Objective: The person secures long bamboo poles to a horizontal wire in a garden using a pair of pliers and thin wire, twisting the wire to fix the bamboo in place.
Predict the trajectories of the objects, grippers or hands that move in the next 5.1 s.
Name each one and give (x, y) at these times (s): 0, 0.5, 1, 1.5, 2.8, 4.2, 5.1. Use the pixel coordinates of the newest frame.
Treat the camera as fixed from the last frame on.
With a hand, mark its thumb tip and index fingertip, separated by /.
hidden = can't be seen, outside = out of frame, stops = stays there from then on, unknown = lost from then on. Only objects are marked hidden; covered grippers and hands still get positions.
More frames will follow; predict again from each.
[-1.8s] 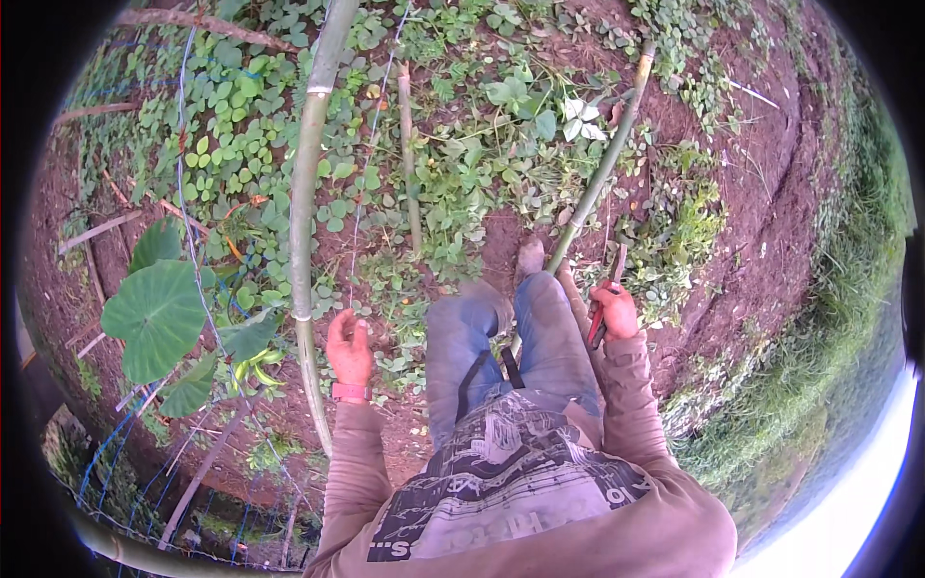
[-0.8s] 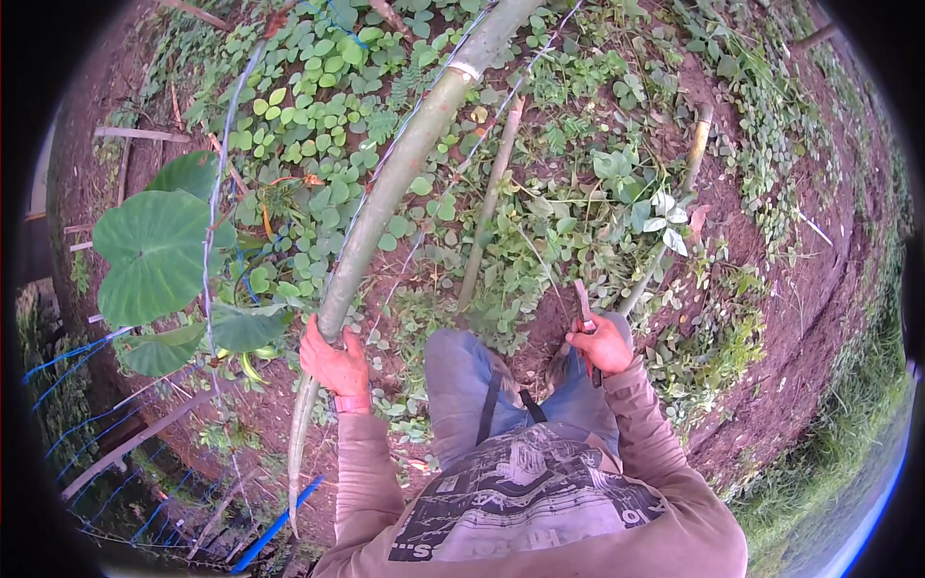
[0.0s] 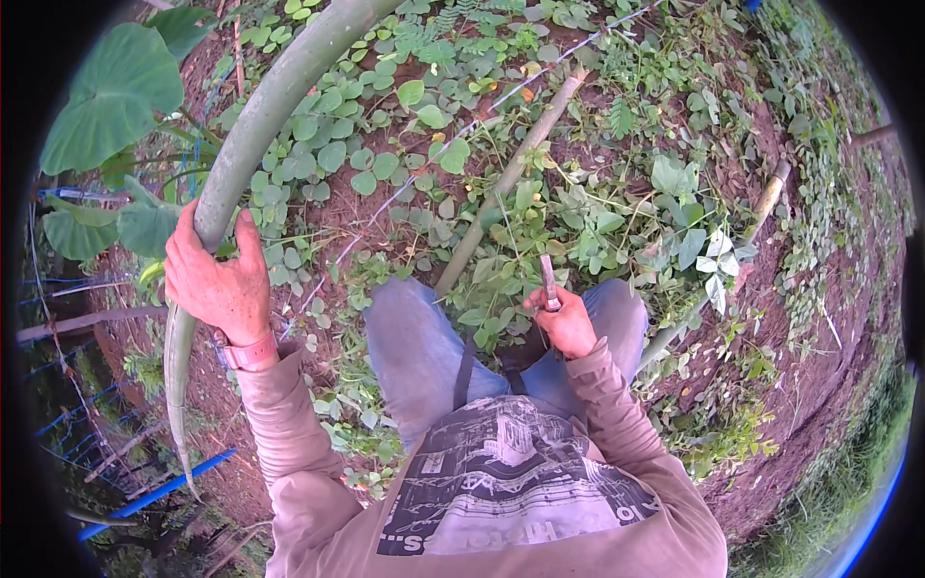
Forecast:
red and grey handled pliers: (552, 299) (517, 285) (529, 280) (508, 313) (470, 305) (280, 316) (287, 311)
thin tie wire: (509, 238) (464, 243) (487, 243) (401, 251) hidden (179, 297) (172, 294)
left hand: (241, 210)/(191, 201) (252, 209)/(194, 194) (263, 213)/(195, 202) (437, 289)/(442, 281) (133, 355)/(136, 323) (151, 313)/(161, 299) (139, 312)/(155, 293)
right hand: (536, 313)/(533, 302) (506, 299)/(504, 291) (514, 300)/(510, 287) (495, 332)/(496, 325) (471, 328)/(460, 303) (307, 339)/(296, 329) (312, 334)/(301, 327)

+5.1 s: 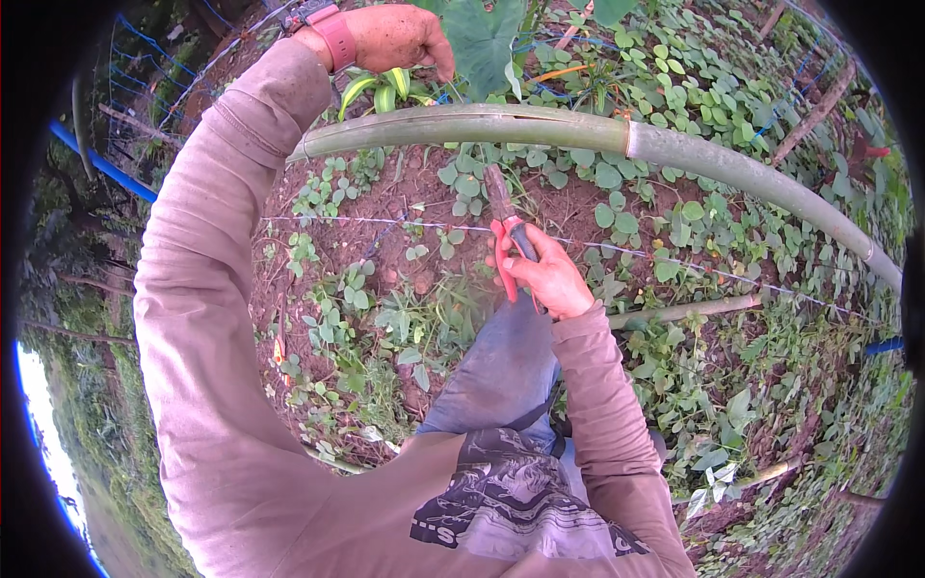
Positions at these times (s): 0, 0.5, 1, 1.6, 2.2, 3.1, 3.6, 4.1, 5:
red and grey handled pliers: (509, 227) (499, 223) (472, 244) (489, 217) (472, 220) (481, 210) (454, 188) (491, 201) (499, 218)
thin tie wire: (457, 95) (452, 94) (449, 134) (446, 134) (466, 124) (457, 136) (450, 124) stops
left hand: (416, 61)/(442, 73) (411, 62)/(438, 72) (436, 153)/(441, 140) (468, 178)/(468, 170) (483, 176)/(486, 161) (493, 174)/(498, 162) (557, 215)/(557, 196) (427, 70)/(446, 80) (332, 118)/(356, 108)
right hand: (506, 263)/(501, 247) (494, 255)/(486, 233) (470, 287)/(450, 257) (515, 273)/(473, 244) (449, 276)/(452, 241) (479, 263)/(501, 228) (452, 267)/(445, 246) (513, 231)/(531, 201) (528, 263)/(524, 211)

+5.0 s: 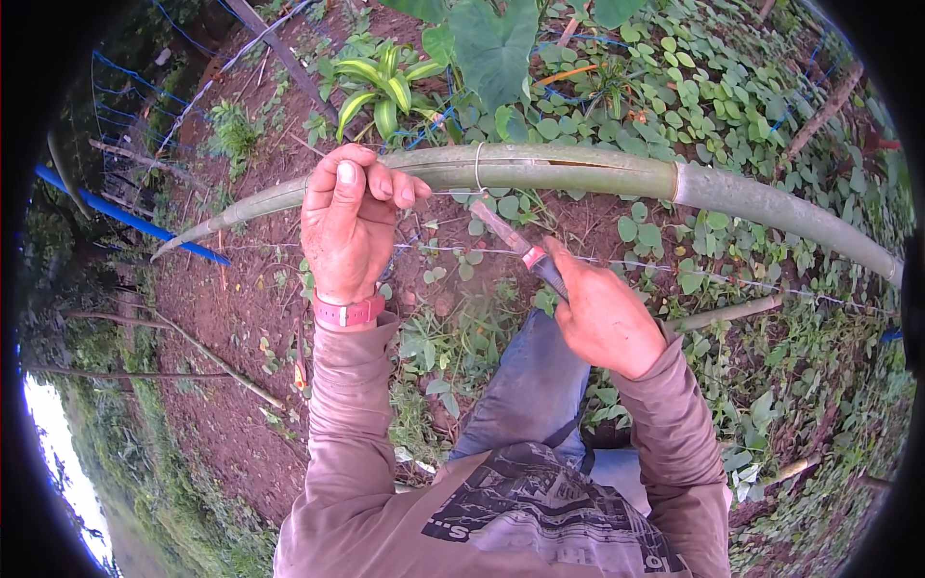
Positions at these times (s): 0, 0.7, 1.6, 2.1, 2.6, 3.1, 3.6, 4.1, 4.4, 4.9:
red and grey handled pliers: (532, 256) (470, 268) (518, 266) (494, 298) (493, 286) (487, 275) (495, 270) (486, 271) (486, 269) (514, 258)
left hand: (341, 168)/(368, 153) (337, 167)/(364, 151) (429, 249)/(435, 238) (454, 285)/(466, 277) (481, 251)/(506, 243) (484, 233)/(495, 224) (496, 229)/(504, 228) (486, 232)/(490, 221) (481, 233)/(490, 222) (483, 229)/(526, 219)
right hand: (564, 304)/(557, 247) (461, 309)/(447, 262) (531, 312)/(526, 274) (507, 338)/(468, 300) (507, 322)/(455, 318) (510, 308)/(452, 311) (526, 306)/(485, 303) (513, 321)/(458, 303) (522, 321)/(477, 315) (524, 299)/(521, 276)

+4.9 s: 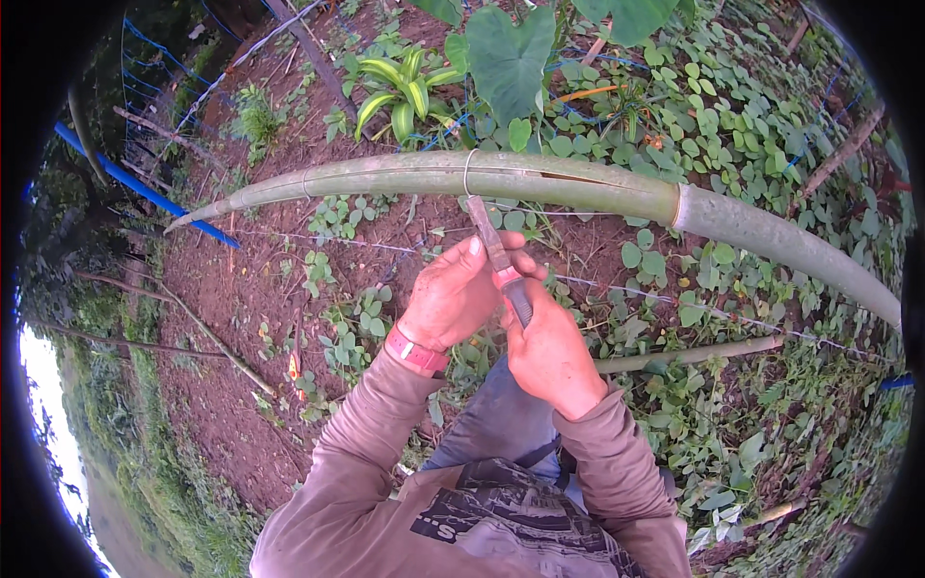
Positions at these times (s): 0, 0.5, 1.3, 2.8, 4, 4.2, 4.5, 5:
red and grey handled pliers: (504, 275) (493, 283) (588, 305) (515, 229) (608, 322) (624, 358) (627, 388) (593, 361)
thin tie wire: hidden hidden hidden hidden (482, 264) (483, 270) (387, 217) (307, 200)
left hand: (472, 243)/(519, 236) (421, 219)/(418, 203) (522, 225)/(546, 222) (490, 283)/(502, 271) (446, 272)/(451, 250) (443, 266)/(454, 238) (392, 236)/(398, 206) (292, 204)/(294, 183)
right hand: (509, 317)/(509, 293) (492, 326)/(493, 282) (583, 332)/(574, 314) (568, 268)/(593, 254) (626, 364)/(642, 363) (619, 388)/(621, 398) (617, 409)/(609, 410) (577, 392)/(572, 379)

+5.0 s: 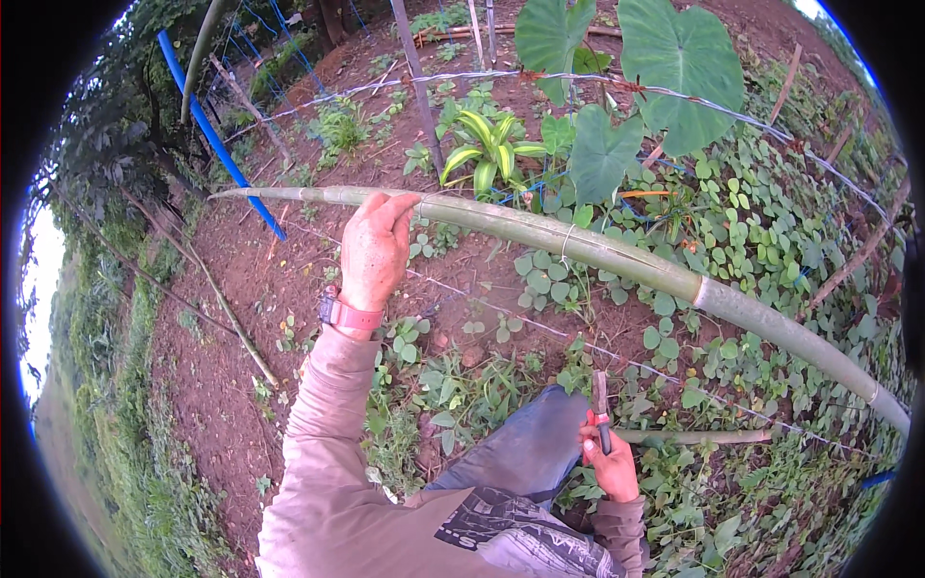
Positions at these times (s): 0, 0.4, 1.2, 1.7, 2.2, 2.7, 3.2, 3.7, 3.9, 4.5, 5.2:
red and grey handled pliers: (603, 418) (544, 340) (516, 313) (503, 313) (485, 317) (487, 285) (493, 275) (453, 274) (433, 281) (421, 278) (419, 332)
thin tie wire: (419, 217) hidden hidden (483, 194) (464, 213) (472, 217) (481, 208) (504, 206) (493, 202) (490, 207) (487, 212)
left hand: (405, 214)/(413, 198) (465, 196)/(477, 195) (472, 201)/(482, 206) (461, 170)/(465, 168) (450, 224)/(454, 219) (461, 233)/(467, 222) (462, 234)/(469, 206) (436, 234)/(484, 211) (428, 243)/(475, 216) (432, 245)/(469, 224) (460, 255)/(492, 227)
right hand: (584, 441)/(581, 431) (536, 369)/(543, 345) (510, 340)/(521, 318) (494, 341)/(506, 325) (476, 348)/(482, 341) (494, 306)/(475, 305) (500, 294)/(479, 284) (431, 295)/(425, 310) (408, 297)/(401, 311) (393, 274)/(385, 283) (376, 343)/(385, 335)

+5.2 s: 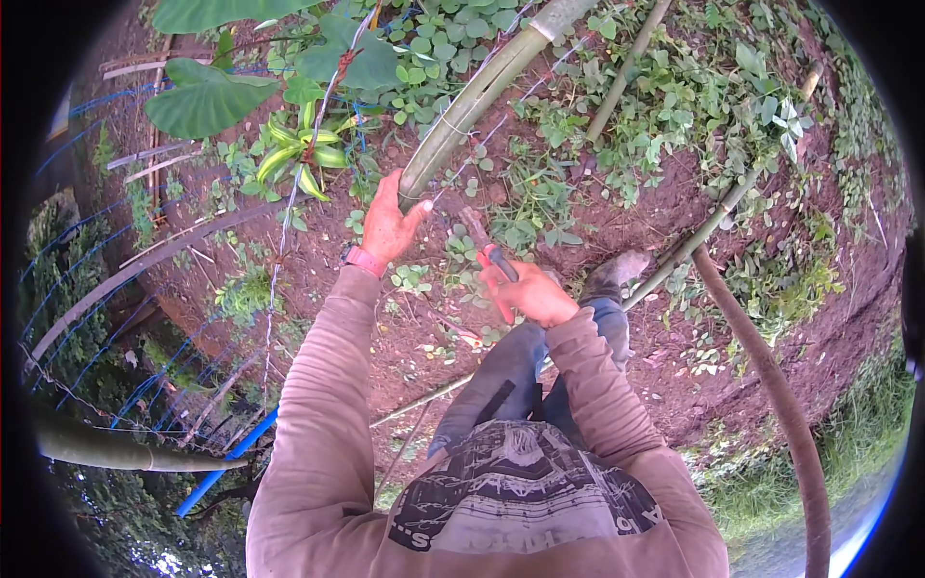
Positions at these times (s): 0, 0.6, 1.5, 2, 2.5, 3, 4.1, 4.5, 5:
red and grey handled pliers: (488, 254) (462, 244) (439, 247) (450, 242) (441, 244) (442, 242) (448, 237) (449, 245) (442, 246)
left hand: (425, 202)/(401, 168) (402, 188)/(402, 173) (407, 194)/(413, 172) (407, 196)/(413, 174) (406, 197)/(413, 173) (407, 196)/(413, 173) (411, 195)/(417, 173) stops
right hand: (493, 292)/(485, 281) (471, 280)/(453, 263) (452, 278)/(434, 273) (456, 285)/(448, 280) (458, 279)/(436, 273) (456, 273)/(438, 267) (470, 280)/(460, 269) (459, 289)/(445, 275) (457, 287)/(449, 274)

